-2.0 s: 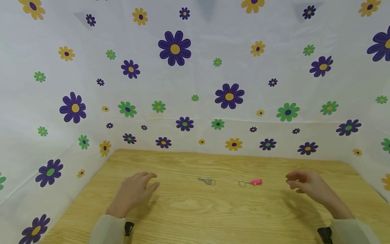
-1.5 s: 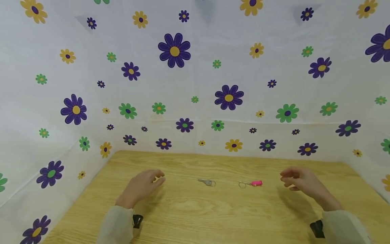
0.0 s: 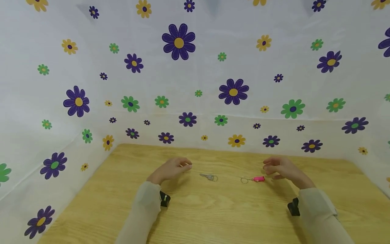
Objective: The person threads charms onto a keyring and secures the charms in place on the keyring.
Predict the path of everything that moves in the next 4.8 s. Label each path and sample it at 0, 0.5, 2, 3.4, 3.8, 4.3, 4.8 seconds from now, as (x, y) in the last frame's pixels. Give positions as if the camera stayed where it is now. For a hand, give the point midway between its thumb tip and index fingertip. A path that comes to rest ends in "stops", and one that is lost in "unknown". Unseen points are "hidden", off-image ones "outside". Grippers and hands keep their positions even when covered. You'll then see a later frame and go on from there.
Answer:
left hand: (193, 165) (200, 164) (208, 167) (212, 176) stops
right hand: (262, 165) (258, 166) (252, 172) (253, 179) (252, 179) (255, 179) (255, 175)

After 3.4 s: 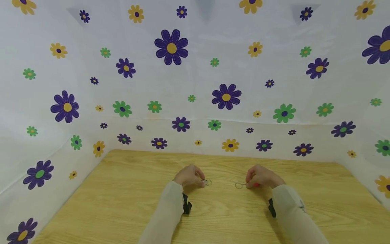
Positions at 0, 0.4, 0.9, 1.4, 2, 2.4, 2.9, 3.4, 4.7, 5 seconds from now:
silver key with small ring: (204, 182) (205, 182) (203, 181) (202, 181) (200, 182) (200, 181) (197, 186) (198, 187) (204, 183) (204, 182)
pink charm keychain with ring: (254, 185) (254, 185) (255, 185) (258, 183) (263, 181) (263, 182) (264, 183) (263, 183) (258, 187) (256, 186)

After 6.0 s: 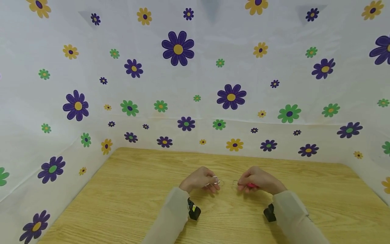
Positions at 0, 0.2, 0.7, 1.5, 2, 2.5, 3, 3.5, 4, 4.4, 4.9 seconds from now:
pink charm keychain with ring: (250, 185) (248, 186) (246, 187) (243, 187) (243, 185) (245, 186) (243, 185) (240, 183) stops
right hand: (237, 182) (236, 183) (233, 185) (231, 185) (230, 183) (232, 184) (232, 180) (230, 177) (229, 176) (230, 177) (229, 173)

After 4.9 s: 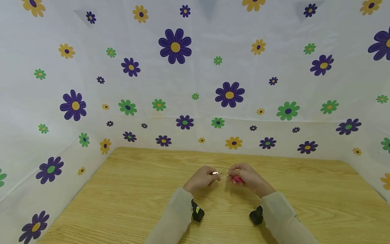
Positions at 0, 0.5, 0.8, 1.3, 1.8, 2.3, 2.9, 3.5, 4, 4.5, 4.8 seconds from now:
pink charm keychain with ring: (237, 179) (239, 181) (237, 182) (237, 178) (239, 180) (238, 181) (237, 180) (235, 179) (242, 181) (246, 180) (243, 178)
right hand: (228, 172) (227, 176) (228, 177) (227, 172) (228, 174) (228, 175) (228, 173) (226, 172) (231, 173) (236, 174) (238, 173)

